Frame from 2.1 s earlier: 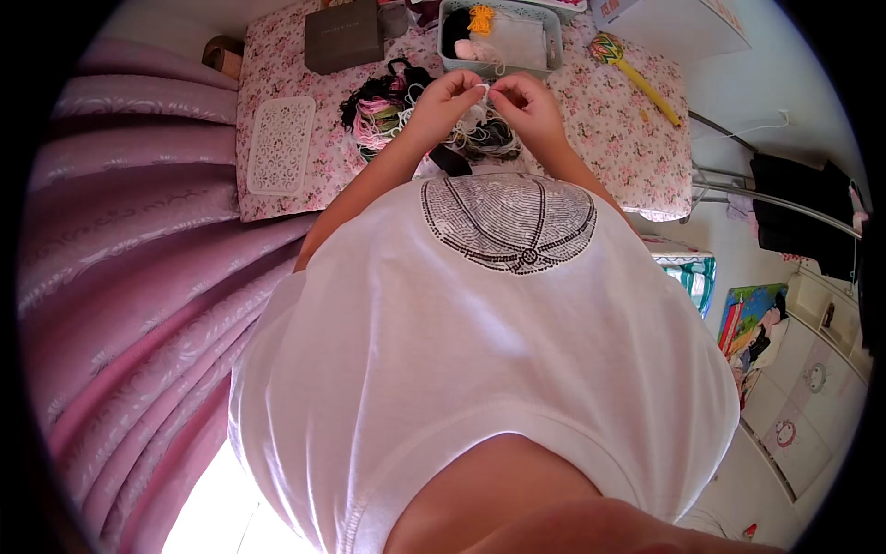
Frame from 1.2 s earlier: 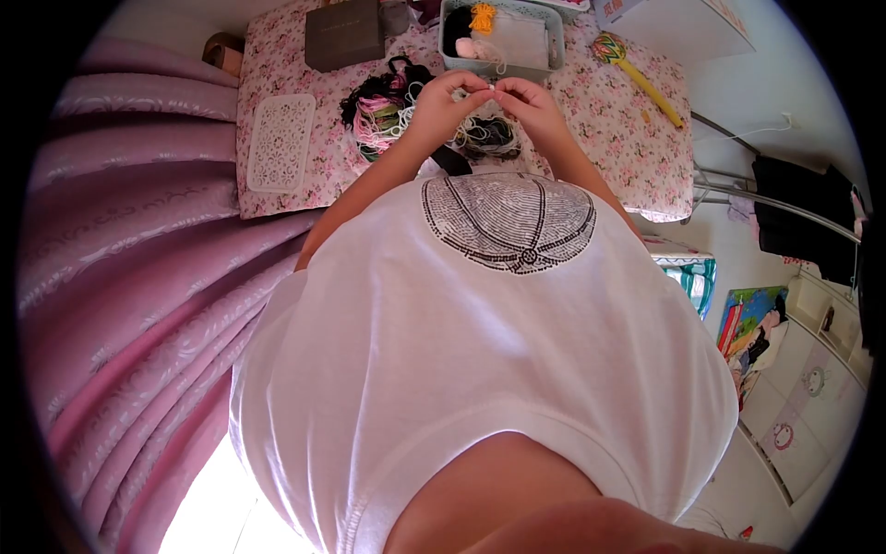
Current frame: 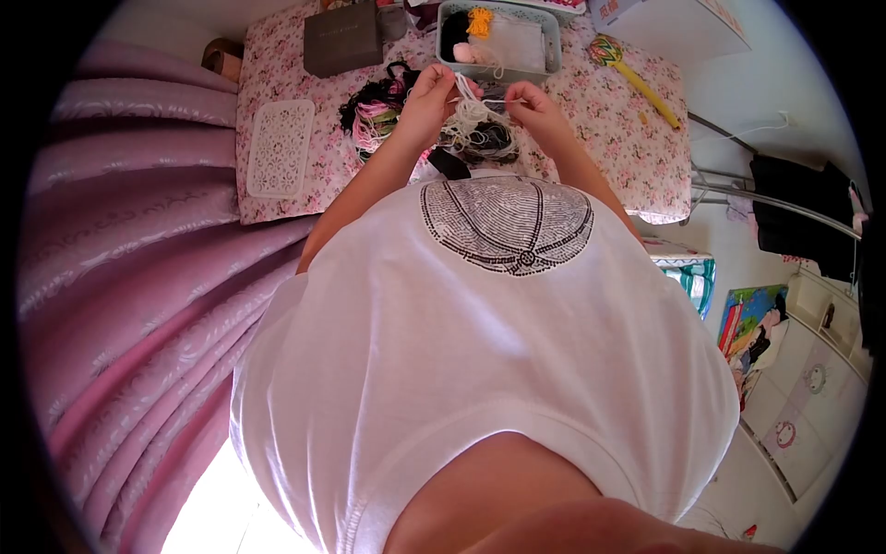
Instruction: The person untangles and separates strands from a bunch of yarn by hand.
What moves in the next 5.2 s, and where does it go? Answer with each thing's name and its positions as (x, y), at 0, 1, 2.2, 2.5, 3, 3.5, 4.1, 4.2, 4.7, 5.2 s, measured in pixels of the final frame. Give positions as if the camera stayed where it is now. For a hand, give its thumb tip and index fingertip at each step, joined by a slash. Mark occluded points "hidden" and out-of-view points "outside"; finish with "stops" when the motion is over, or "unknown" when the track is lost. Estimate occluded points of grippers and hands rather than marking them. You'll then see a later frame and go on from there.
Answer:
tangled white yarn: (469, 116) (473, 125) (443, 117) (458, 122) (467, 124) (467, 123) (467, 127) (466, 127) (465, 130) (463, 133)
left hand: (448, 72)/(455, 77) (470, 114)/(472, 110) (409, 100)/(410, 103) (452, 103)/(456, 109) (478, 104)/(477, 106) (474, 96)/(479, 97) (486, 105)/(485, 103) (487, 105)/(486, 104) (486, 115)/(474, 120) (481, 118)/(473, 120)
right hand: (509, 106)/(505, 101) (516, 86)/(512, 85) (576, 113)/(579, 112) (509, 114)/(509, 96) (489, 102)/(485, 96) (493, 101)/(491, 93) (491, 102)/(486, 102) (492, 100)/(486, 102) (489, 111)/(489, 114) (487, 111)/(483, 113)

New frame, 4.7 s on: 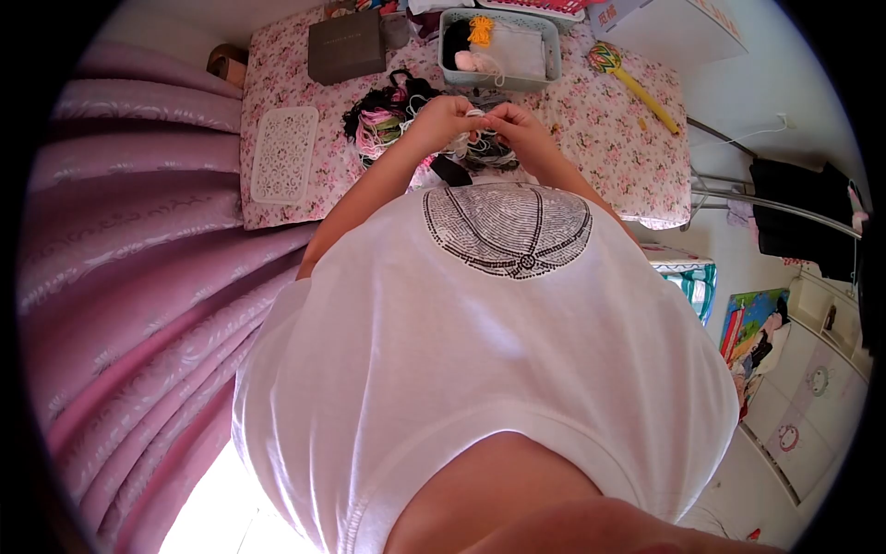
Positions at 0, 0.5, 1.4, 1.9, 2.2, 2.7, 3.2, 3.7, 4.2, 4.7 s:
tangled white yarn: (467, 137) (465, 140) (467, 133) (456, 127) (451, 124) (452, 127) (458, 127) (458, 129) (448, 127) (459, 134)
left hand: (487, 123)/(475, 128) (483, 126)/(474, 128) (467, 121)/(464, 125) (441, 122)/(434, 124) (428, 121)/(422, 125) (436, 119)/(436, 125) (465, 117)/(466, 122) (462, 115)/(464, 120) (435, 107)/(438, 112) (468, 115)/(470, 121)
right hand: (490, 118)/(490, 121) (488, 119)/(484, 120) (522, 92)/(521, 96) (560, 97)/(555, 110) (564, 110)/(576, 116) (554, 135)/(554, 126) (482, 120)/(483, 113) (473, 126)/(474, 112) (561, 104)/(564, 104) (487, 117)/(481, 101)

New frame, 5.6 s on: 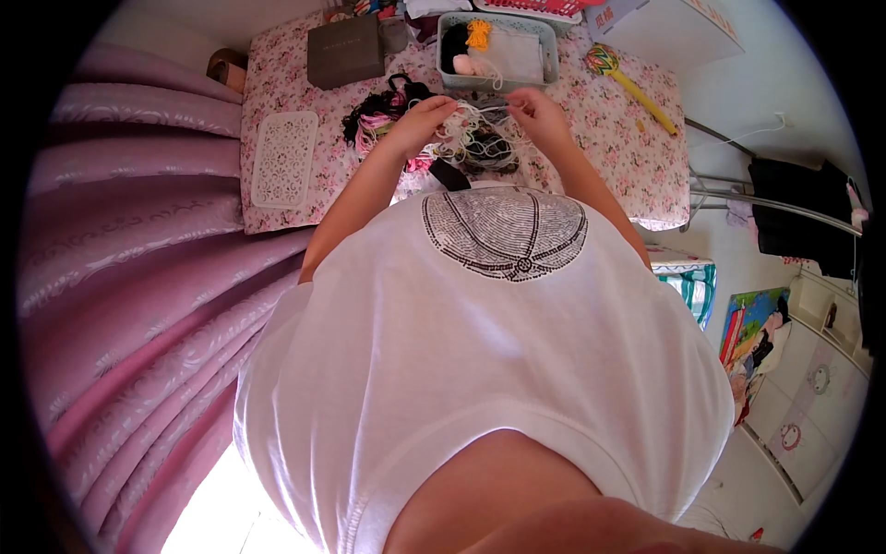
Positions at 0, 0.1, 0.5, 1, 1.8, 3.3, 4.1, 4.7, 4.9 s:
tangled white yarn: (461, 130) (465, 125) (476, 115) (468, 134) (443, 125) (454, 138) stops
left hand: (454, 106)/(462, 109) (458, 101)/(468, 103) (481, 115)/(480, 103) (444, 138)/(443, 135) (414, 96)/(419, 98) (449, 114)/(448, 121) (449, 114)/(448, 123) (437, 118)/(434, 127) (447, 119)/(446, 125)
right hand: (509, 111)/(511, 95) (489, 117)/(489, 97) (502, 89)/(499, 86) (590, 87)/(582, 83) (530, 126)/(528, 125) (567, 95)/(562, 92) (530, 119)/(530, 114) (563, 102)/(559, 107) (531, 117)/(528, 111)

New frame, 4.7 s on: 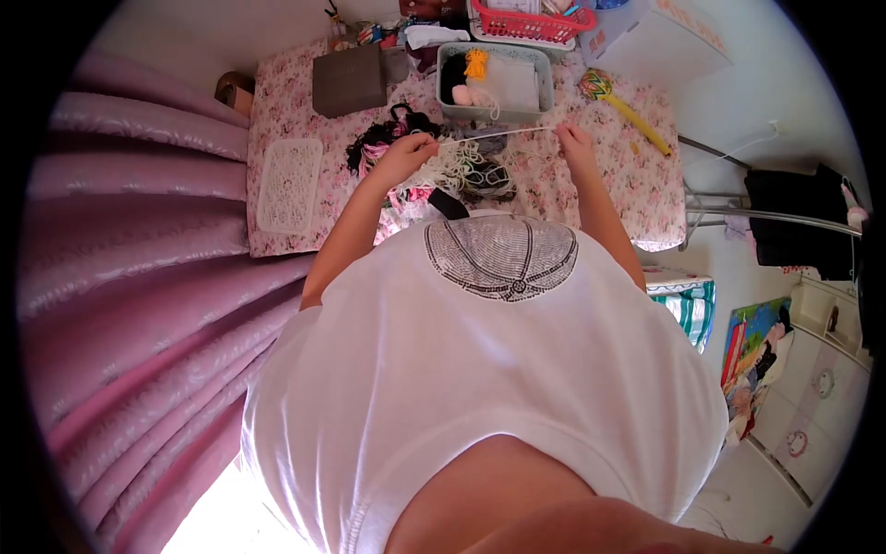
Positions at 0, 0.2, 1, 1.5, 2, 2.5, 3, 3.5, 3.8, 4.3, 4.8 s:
left hand: (437, 148)/(434, 156) (447, 149)/(446, 154) (433, 137)/(431, 145) (456, 149)/(453, 157) (487, 144)/(481, 150) (451, 142)/(446, 149) (460, 145)/(457, 149) (494, 152)/(489, 155) (467, 154)/(463, 158) (493, 156)/(493, 159) (457, 164)/(453, 161)
right hand: (557, 129)/(554, 134) (527, 145)/(524, 139) (535, 143)/(536, 141) (515, 140)/(513, 148) (499, 144)/(494, 135) (560, 138)/(559, 138) (545, 134)/(539, 138) (497, 155)/(489, 154) (543, 137)/(540, 140) (496, 163)/(489, 149) (568, 146)/(563, 145)

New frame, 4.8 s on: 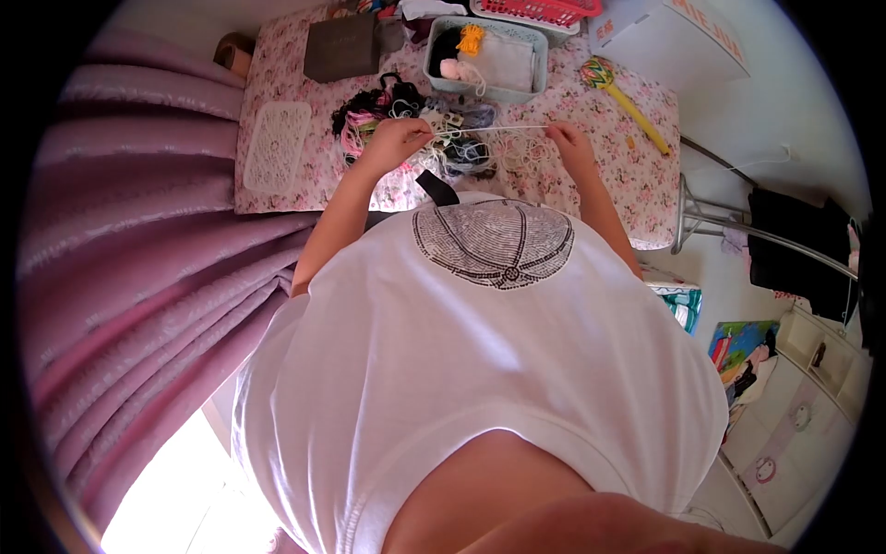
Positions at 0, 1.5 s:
right hand: (551, 130)/(547, 129) (568, 148)/(570, 145)

